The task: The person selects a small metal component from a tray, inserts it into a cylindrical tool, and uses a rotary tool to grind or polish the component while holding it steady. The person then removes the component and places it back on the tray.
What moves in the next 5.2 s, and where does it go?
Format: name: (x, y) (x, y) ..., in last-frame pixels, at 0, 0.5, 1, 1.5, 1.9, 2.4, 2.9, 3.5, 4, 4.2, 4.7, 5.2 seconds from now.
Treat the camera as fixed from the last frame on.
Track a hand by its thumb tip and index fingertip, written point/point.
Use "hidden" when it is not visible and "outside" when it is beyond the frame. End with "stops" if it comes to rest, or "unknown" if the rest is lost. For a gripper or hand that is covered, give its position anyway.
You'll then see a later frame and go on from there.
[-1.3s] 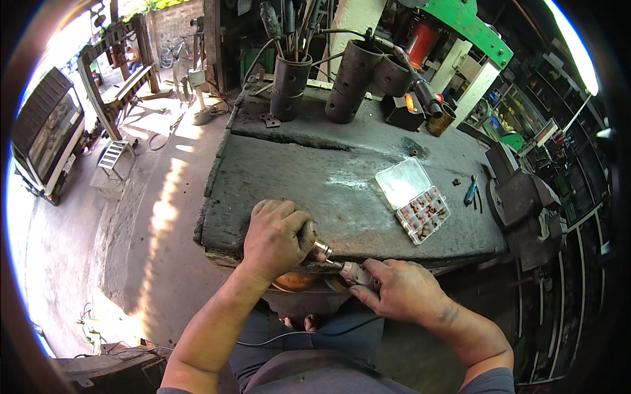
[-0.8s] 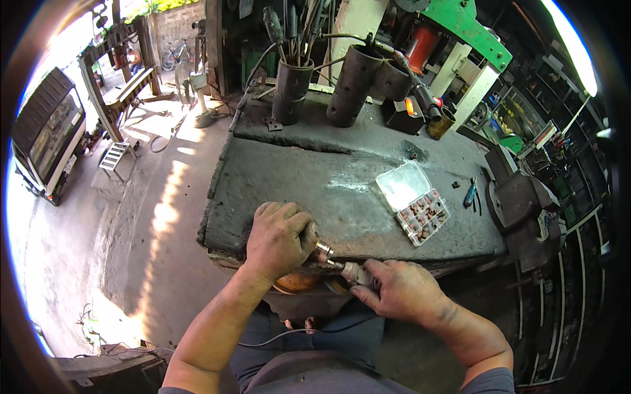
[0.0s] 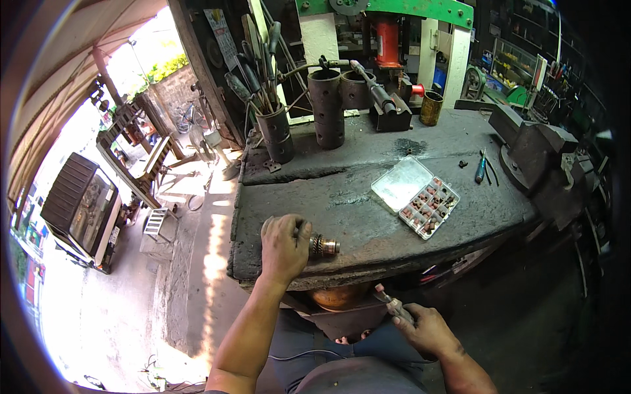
motor armature with copper commutator: (315, 246) (325, 249) (335, 242) (336, 241) (336, 240) (336, 240) (337, 241) (334, 244) stops
handheld rotary tool: (398, 310) (394, 284) (378, 249) (379, 249) (378, 256) (378, 251) (376, 252) (375, 251) (373, 259) stops
left hand: (310, 225)/(302, 223) (323, 226)/(310, 234) (335, 218)/(320, 224) (335, 219)/(320, 222) (333, 220)/(319, 223) (333, 220)/(319, 223) (334, 220)/(318, 223) (330, 224)/(318, 226) (329, 224)/(317, 226) (329, 224)/(317, 226) stops
right hand: (394, 320)/(402, 314) (391, 293)/(388, 289) (368, 258)/(395, 251) (372, 263)/(397, 252) (371, 266)/(393, 255) (371, 266)/(393, 255) (369, 267)/(392, 257) (369, 267)/(393, 258) (369, 271)/(391, 260) (369, 268)/(391, 258) (369, 266)/(391, 255) (368, 273)/(392, 263)

